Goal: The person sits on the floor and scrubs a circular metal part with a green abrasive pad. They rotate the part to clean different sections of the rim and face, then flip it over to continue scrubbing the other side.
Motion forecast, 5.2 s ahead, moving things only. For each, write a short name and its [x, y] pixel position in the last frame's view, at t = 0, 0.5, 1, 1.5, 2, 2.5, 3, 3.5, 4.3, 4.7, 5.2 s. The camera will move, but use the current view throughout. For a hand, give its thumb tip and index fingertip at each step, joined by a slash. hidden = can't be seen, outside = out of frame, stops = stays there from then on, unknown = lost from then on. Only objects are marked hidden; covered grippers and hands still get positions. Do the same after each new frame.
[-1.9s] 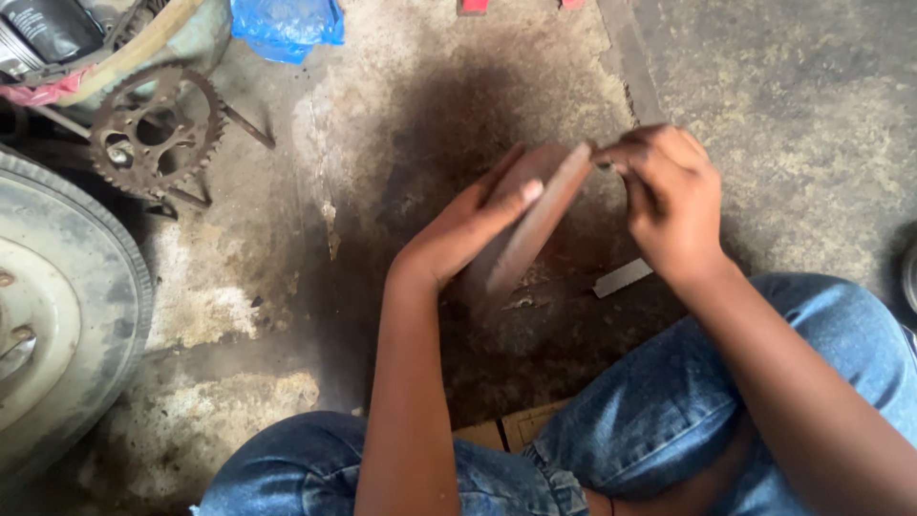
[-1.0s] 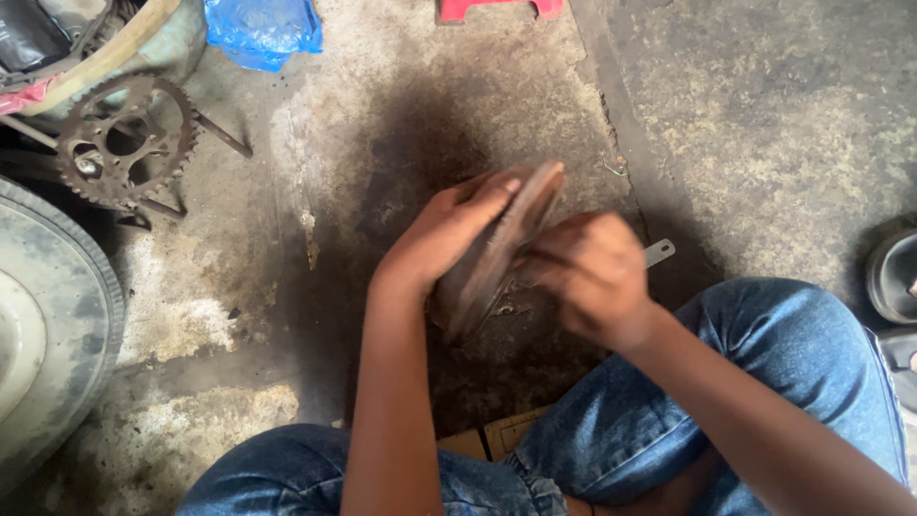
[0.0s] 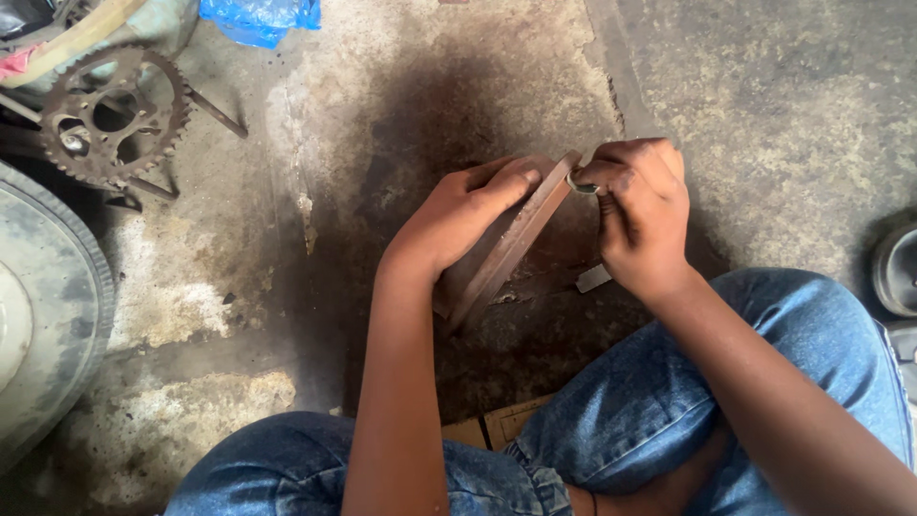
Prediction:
rusty round metal brake drum: [506, 244] [516, 253] [510, 256] [520, 259] [542, 269] [517, 251] [513, 244] [499, 251] [508, 243] [512, 242] [504, 241]
green and red abrasive pad: [583, 183] [592, 177] [603, 179] [616, 182] [630, 185] [634, 175] [614, 175] [578, 182] [566, 192] [599, 174] [545, 209]
left hand: [535, 174]/[526, 160] [550, 183]/[531, 165] [546, 177]/[544, 168] [557, 175]/[551, 189] [586, 208]/[545, 180] [547, 176]/[529, 167] [540, 165]/[529, 160] [529, 164]/[530, 162] [528, 159]/[532, 171] [536, 164]/[528, 162] [521, 159]/[526, 156]
right hand: [595, 183]/[583, 179] [619, 190]/[583, 185] [559, 257]/[544, 261] [540, 261]/[544, 272] [630, 171]/[632, 169] [646, 152]/[647, 142] [608, 186]/[612, 192] [626, 192]/[620, 196] [536, 228]/[564, 211] [593, 169]/[609, 169] [588, 227]/[556, 210]

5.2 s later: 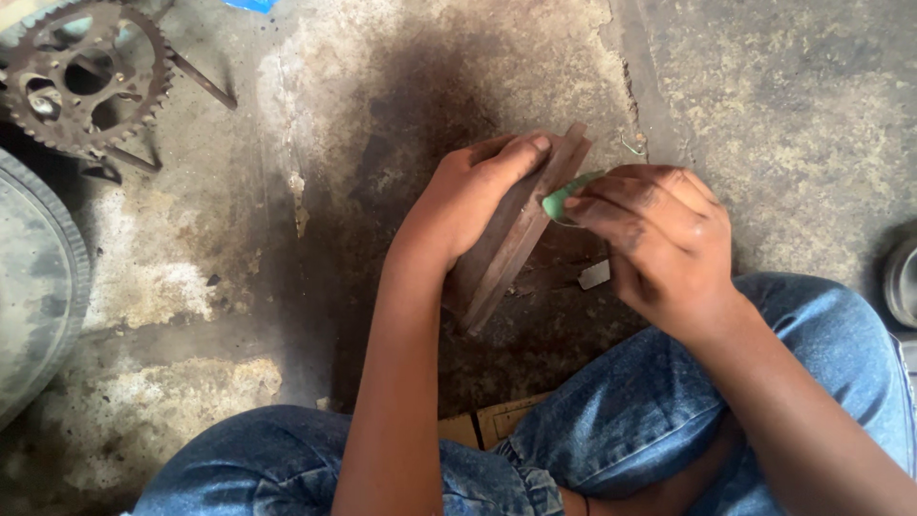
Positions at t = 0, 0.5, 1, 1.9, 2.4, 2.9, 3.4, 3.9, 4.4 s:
green and red abrasive pad: [565, 202] [546, 221] [604, 171] [557, 219] [628, 157] [601, 165] [539, 240] [564, 208] [619, 164]
left hand: [538, 144]/[540, 141] [536, 150]/[541, 142] [558, 159]/[539, 149] [538, 140]/[539, 135] [553, 157]/[539, 151] [552, 151]/[548, 146] [543, 150]/[545, 146] [543, 155]/[544, 155] [491, 126]/[497, 154]
right hand: [609, 223]/[578, 204] [561, 245]/[558, 225] [641, 179]/[623, 176] [598, 218]/[577, 220] [638, 143]/[636, 155] [635, 155]/[600, 162] [605, 212]/[569, 228] [621, 189]/[592, 206] [632, 153]/[625, 156]

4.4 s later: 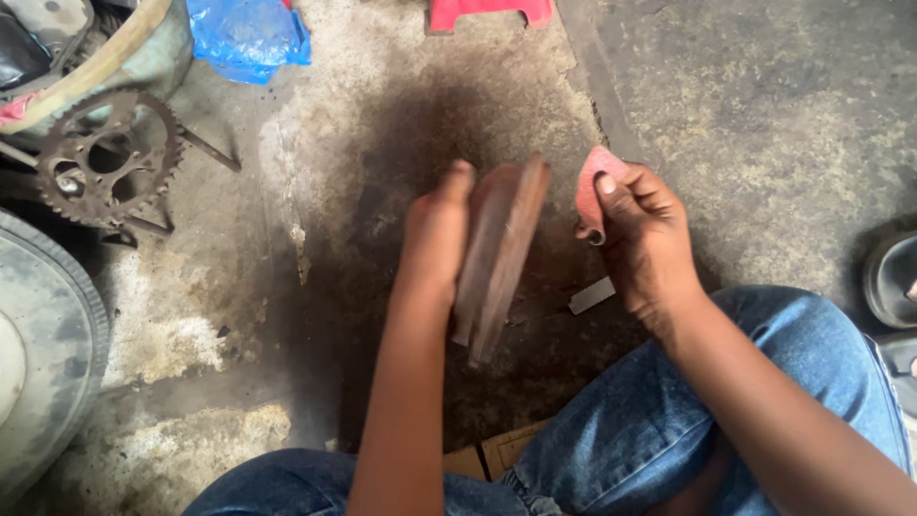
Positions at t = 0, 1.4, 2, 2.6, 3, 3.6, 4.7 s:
rusty round metal brake drum: [500, 258] [495, 261] [498, 267] [508, 262] [519, 271] [508, 278] [497, 272]
green and red abrasive pad: [596, 191] [600, 184] [540, 269] [586, 193] [572, 191] [645, 155] [541, 255]
left hand: [478, 163]/[488, 186] [520, 191]/[504, 177] [530, 198]/[521, 175] [533, 202]/[521, 187] [557, 222]/[534, 195] [544, 231]/[527, 200] [538, 202]/[524, 187]
right hand: [607, 180]/[601, 183] [600, 186]/[604, 181] [558, 246]/[542, 246] [606, 199]/[579, 185] [601, 197]/[575, 181] [647, 167]/[644, 145] [589, 244]/[549, 248]

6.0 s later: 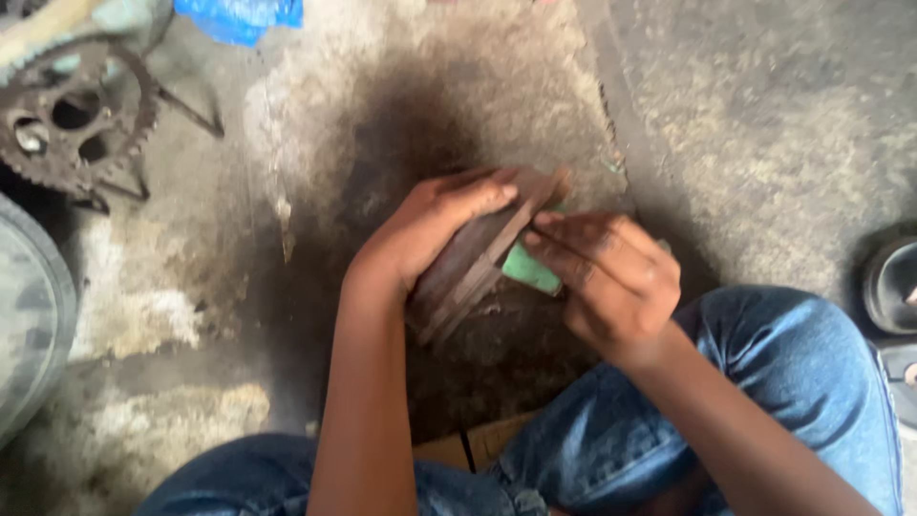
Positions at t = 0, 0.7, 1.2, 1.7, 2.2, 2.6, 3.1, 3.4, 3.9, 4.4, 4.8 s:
rusty round metal brake drum: [480, 258] [478, 245] [471, 249] [475, 251] [487, 244] [486, 245] [479, 251] [478, 253] [490, 247] [479, 221] [476, 268]
green and red abrasive pad: [532, 267] [550, 222] [553, 187] [519, 260] [555, 184] [562, 187] [523, 249] [510, 266] [576, 182] [531, 227] [510, 277]
left hand: [508, 186]/[505, 168] [499, 186]/[496, 171] [484, 160]/[490, 166] [494, 164]/[500, 162] [493, 163]/[504, 167] [500, 171]/[503, 163] [496, 171]/[502, 165] [496, 165]/[506, 174] [499, 168]/[500, 166] [454, 147]/[421, 138] [478, 166]/[493, 183]
right hand: [573, 233]/[548, 227] [589, 230]/[558, 200] [577, 191]/[545, 168] [564, 226]/[538, 213] [578, 196]/[551, 171] [586, 202]/[557, 174] [559, 234]/[532, 209] [544, 266]/[525, 234] [590, 186]/[577, 169] [516, 253]/[501, 232] [502, 284]/[484, 262]

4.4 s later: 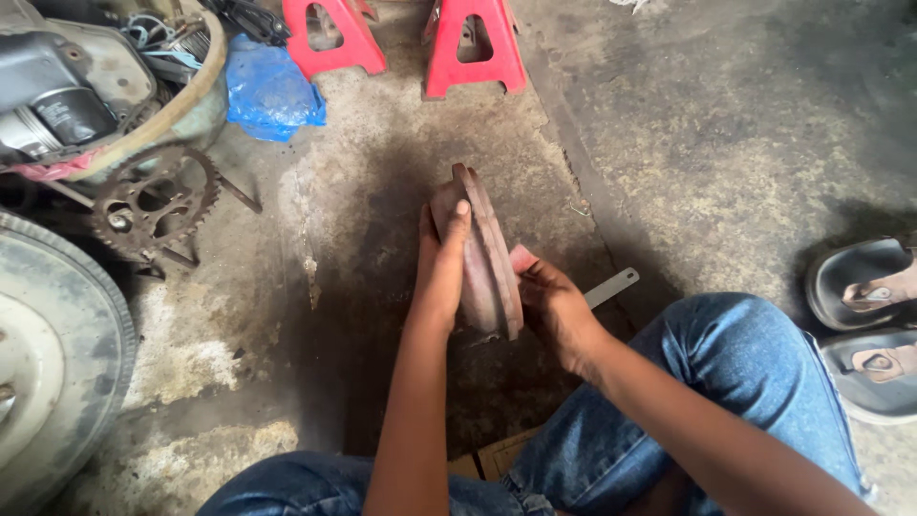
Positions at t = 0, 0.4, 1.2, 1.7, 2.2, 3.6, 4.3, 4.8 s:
rusty round metal brake drum: [481, 258] [481, 294] [482, 281] [483, 269] [478, 274] [490, 281] [495, 271] [499, 263]
green and red abrasive pad: [523, 261] [509, 299] [534, 218] [519, 226] [499, 263] [522, 277] [546, 243] [545, 236]
left hand: [458, 202]/[432, 199] [477, 213]/[490, 228] [488, 213]/[476, 209] [487, 210]/[482, 198] [490, 213]/[486, 202] [509, 228]/[497, 206] [510, 231]/[496, 208] [509, 225]/[501, 202]
right hand: [513, 283]/[499, 267] [502, 305]/[487, 288] [556, 222]/[543, 206] [551, 232]/[531, 214] [545, 253]/[520, 244] [561, 272]/[543, 249] [568, 261]/[548, 234] [569, 250]/[550, 225]

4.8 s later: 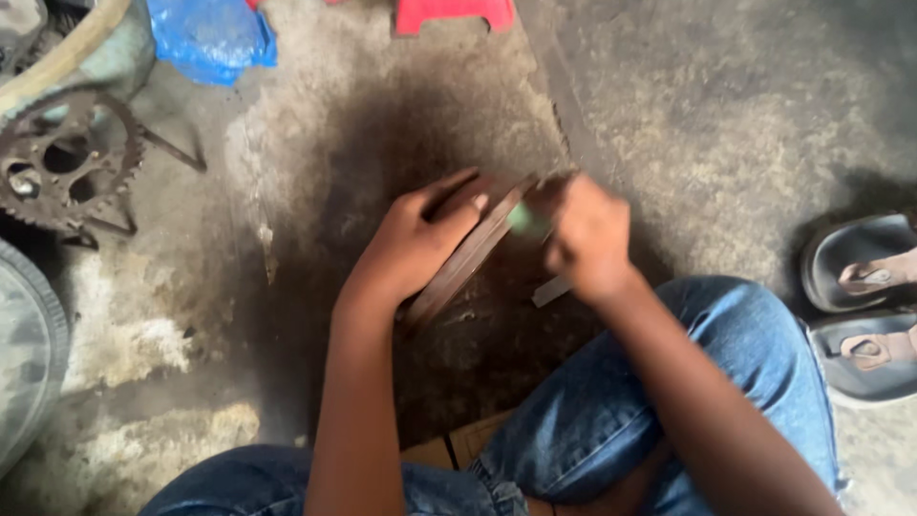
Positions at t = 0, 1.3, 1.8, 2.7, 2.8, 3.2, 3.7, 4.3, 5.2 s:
rusty round metal brake drum: [470, 251] [476, 262] [483, 254] [490, 263] [490, 261] [432, 230] [456, 240] stops
green and red abrasive pad: [524, 219] [527, 247] [552, 186] [555, 190] [629, 144] [513, 204] [506, 206] [512, 209] [497, 236]
left hand: [481, 208]/[474, 178] [488, 203]/[475, 170] [492, 199]/[474, 168] [493, 198]/[477, 176] [495, 197]/[474, 179] [424, 169]/[407, 146] [466, 191]/[450, 150] [468, 208]/[460, 161] [468, 202]/[465, 161]
right hand: [552, 234]/[530, 208] [553, 232]/[532, 220] [567, 212]/[550, 197] [574, 201]/[565, 200] [620, 149]/[614, 158] [514, 210]/[515, 208] [531, 209]/[514, 200] [531, 202]/[508, 201] [533, 209]/[510, 212]

